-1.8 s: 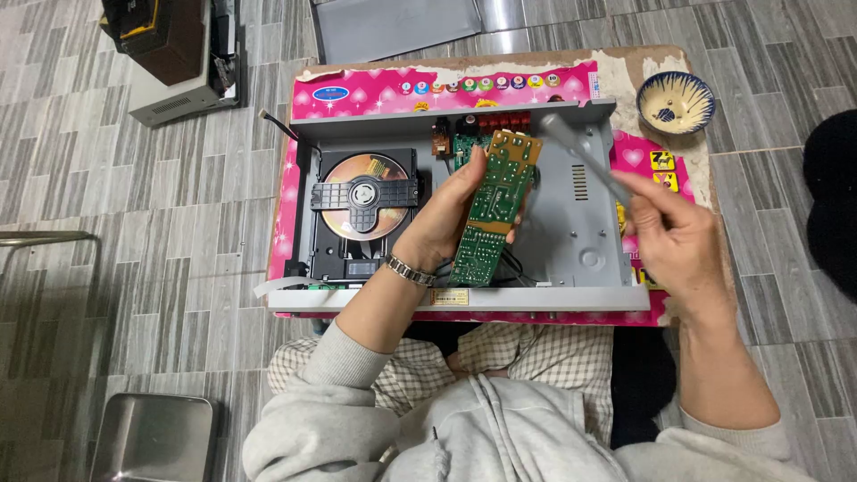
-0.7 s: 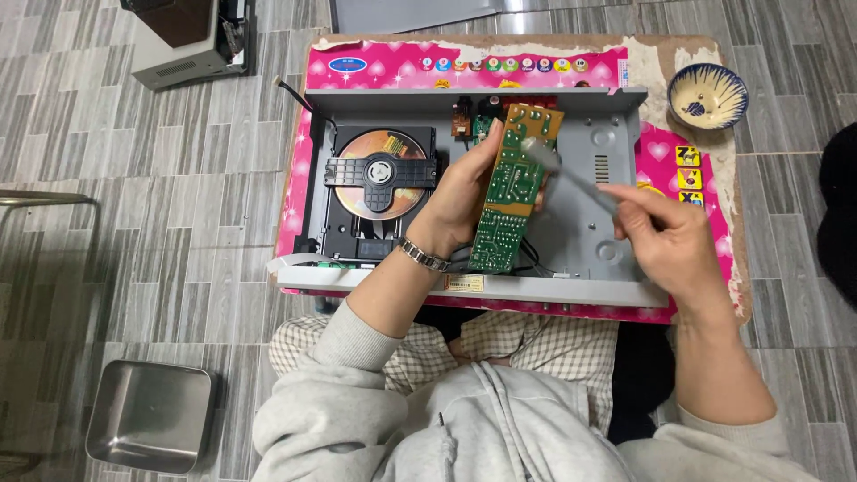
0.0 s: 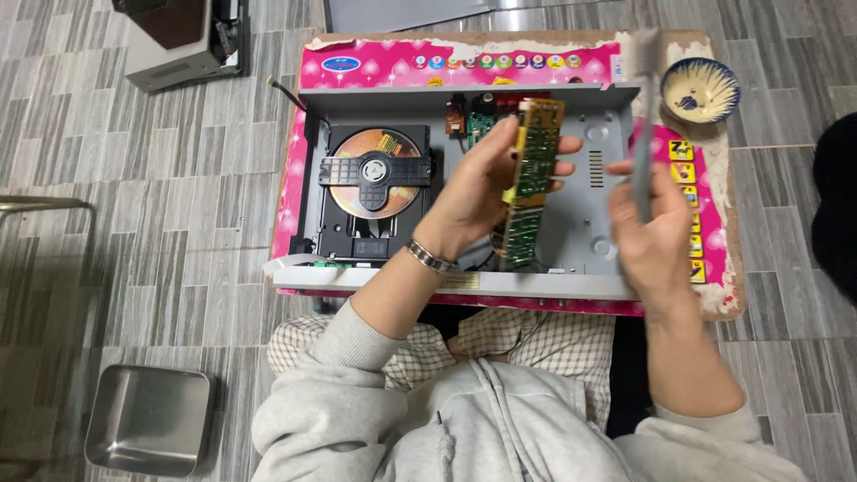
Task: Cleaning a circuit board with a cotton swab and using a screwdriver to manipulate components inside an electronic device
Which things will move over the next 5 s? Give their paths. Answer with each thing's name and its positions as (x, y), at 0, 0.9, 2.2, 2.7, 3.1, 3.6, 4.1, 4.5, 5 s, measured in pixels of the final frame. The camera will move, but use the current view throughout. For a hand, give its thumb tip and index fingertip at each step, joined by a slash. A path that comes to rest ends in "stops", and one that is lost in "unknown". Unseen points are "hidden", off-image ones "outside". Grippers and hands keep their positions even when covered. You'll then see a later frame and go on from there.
gray toothbrush: (644, 131) (642, 149) (648, 224) (688, 198) (698, 210) (684, 212) (665, 244) (653, 251) (664, 285)
power supply circuit board: (530, 185) (598, 172) (591, 175) (594, 180) (602, 184) (602, 187) (599, 185) (599, 175) (594, 181)
left hand: (507, 115)/(540, 122) (633, 186)/(590, 89) (612, 199)/(582, 103) (613, 212)/(589, 100) (607, 219)/(603, 100) (610, 220)/(603, 105) (603, 217)/(610, 107) (587, 170)/(596, 104) (583, 177)/(595, 115)
right hand: (612, 189)/(610, 168) (645, 202)/(620, 180) (676, 262)/(657, 219) (715, 254)/(702, 202) (718, 262)/(706, 205) (707, 260)/(697, 208) (693, 283)/(673, 242) (671, 290)/(662, 247) (683, 311)/(667, 276)

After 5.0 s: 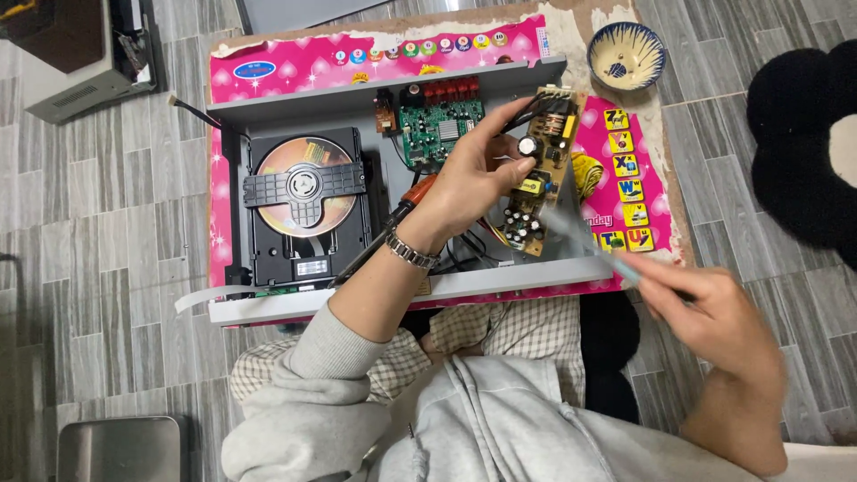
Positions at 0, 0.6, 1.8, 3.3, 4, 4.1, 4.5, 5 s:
gray toothbrush: (623, 268) (625, 231) (628, 219) (619, 186) (617, 191) (640, 174) (643, 182) (608, 227)
right hand: (643, 292)/(624, 258) (651, 269)/(632, 227) (667, 236)/(647, 210) (655, 185)/(635, 179) (654, 183)/(636, 182) (671, 177)/(659, 162) (687, 181)/(665, 167) (649, 225)/(618, 222)

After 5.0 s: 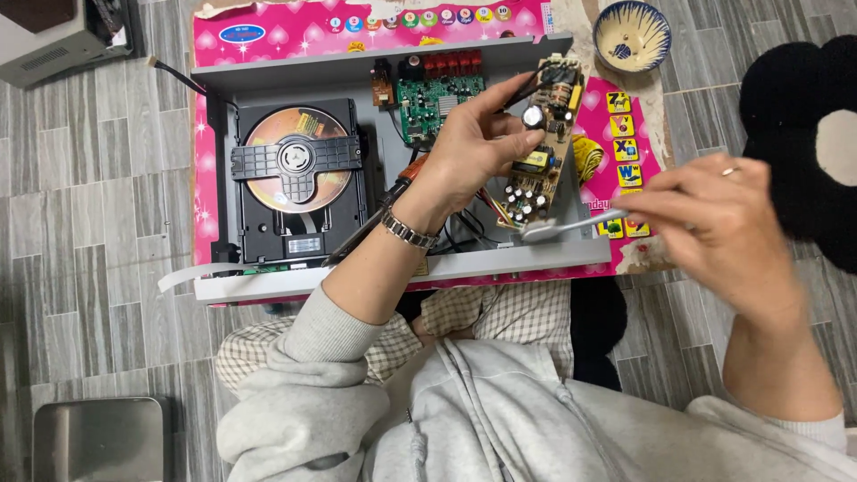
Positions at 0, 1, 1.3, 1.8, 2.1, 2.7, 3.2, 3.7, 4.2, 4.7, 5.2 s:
gray toothbrush: (613, 214) (646, 171) (654, 166) (655, 168) (625, 115) (537, 130) (436, 76) (478, 82) (415, 83) (417, 54) (481, 102)
power supply circuit board: (544, 145) (547, 152) (545, 153) (548, 152) (547, 157) (554, 165) (535, 132) (545, 139) stops
left hand: (538, 140)/(531, 76) (540, 144)/(537, 81) (540, 146)/(537, 83) (544, 151)/(544, 82) (561, 167)/(570, 97) (525, 85)/(561, 72) (431, 59)/(474, 43) (487, 97)/(538, 69) (459, 71)/(519, 69) (423, 61)/(482, 57) (483, 112)/(530, 76)
right hand: (656, 213)/(624, 209) (675, 175)/(664, 156) (687, 175)/(670, 151) (677, 175)/(666, 157) (637, 134)/(651, 113) (614, 102)/(590, 77) (582, 83)/(537, 82) (573, 119)/(536, 91) (551, 121)/(516, 103) (559, 127)/(519, 109) (589, 108)/(538, 87)

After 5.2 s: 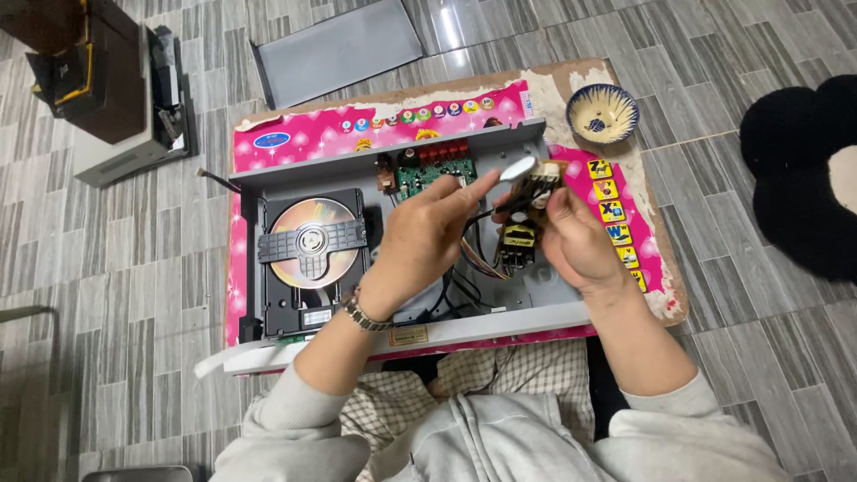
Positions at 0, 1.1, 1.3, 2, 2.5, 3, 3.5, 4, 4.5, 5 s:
gray toothbrush: (462, 201) (435, 229) (433, 217) (436, 212) (415, 193) (431, 209) (404, 207) (424, 198) (387, 182) (418, 192)
power supply circuit board: (526, 217) (524, 219) (517, 214) (482, 198) (485, 201) (488, 210) (495, 213) (486, 213) (494, 216) (498, 217)
left hand: (466, 208)/(499, 178) (438, 234)/(471, 206) (438, 227)/(456, 189) (431, 218)/(467, 208) (402, 194)/(440, 191) (446, 207)/(471, 211) (408, 202)/(430, 211) (437, 195)/(454, 200) (399, 181)/(415, 178) (435, 190)/(454, 187)
right hand: (562, 192)/(519, 176) (558, 172)/(521, 176) (560, 166)/(516, 172) (516, 153)/(478, 161) (514, 159)/(481, 167) (517, 156)/(489, 171) (525, 146)/(501, 168) (517, 172)/(479, 182) (521, 183)/(489, 179) (526, 183)/(495, 179)

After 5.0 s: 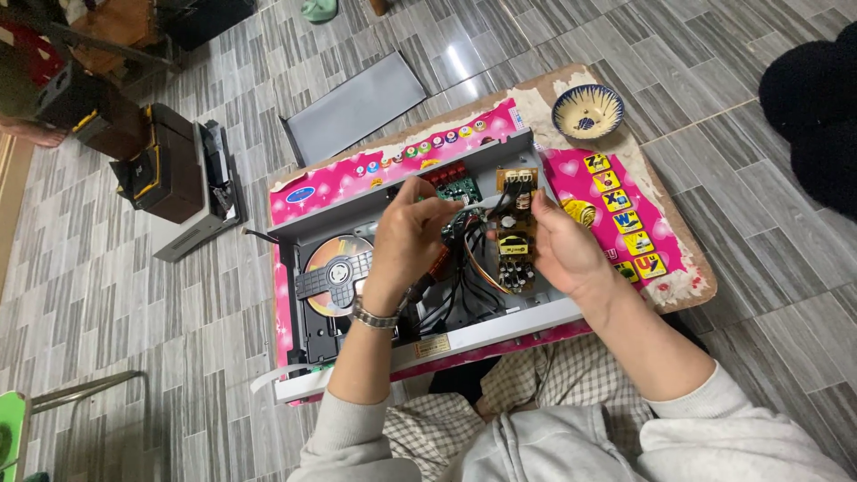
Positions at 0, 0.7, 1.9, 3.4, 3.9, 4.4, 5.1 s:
gray toothbrush: (431, 218) (404, 201) (413, 195) (454, 232) (427, 248) (440, 257) (424, 258)
power supply circuit board: (516, 232) (515, 234) (513, 234) (525, 216) (532, 226) stops
left hand: (448, 214)/(464, 209) (434, 196)/(448, 199) (432, 188)/(444, 190) (472, 241)/(486, 234) (440, 248)/(454, 249) (460, 261)/(470, 262) (441, 259)/(460, 258)
right hand: (537, 195)/(507, 195) (536, 199)/(505, 200) (527, 177)/(520, 182) (564, 183)/(532, 195) (565, 182)/(523, 195) (553, 173)/(537, 188) (558, 176)/(550, 186)

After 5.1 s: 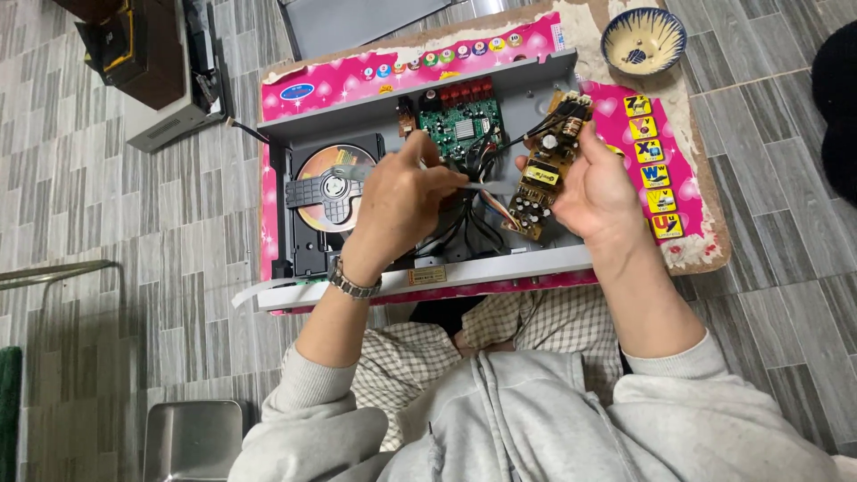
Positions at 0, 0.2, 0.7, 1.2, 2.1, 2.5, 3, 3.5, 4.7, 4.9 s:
gray toothbrush: (426, 181) (438, 189) (411, 204) (437, 204) (426, 166) (464, 168) (441, 145) (454, 153) (476, 133) (446, 111)
left hand: (445, 184)/(467, 186) (459, 182)/(480, 197) (431, 208)/(446, 213) (453, 206)/(467, 210) (457, 163)/(482, 173) (478, 174)/(502, 166) (462, 151)/(476, 151) (491, 161)/(487, 156) (511, 139)/(504, 132) (497, 109)/(488, 109)
right hand: (591, 101)/(573, 116) (596, 114)/(558, 122) (603, 124)/(561, 129) (591, 102)/(572, 128) (587, 95)/(567, 120) (586, 118)/(552, 121) (591, 115)/(548, 117) (584, 113)/(537, 117) (586, 121)/(549, 118) (583, 124)/(543, 126)

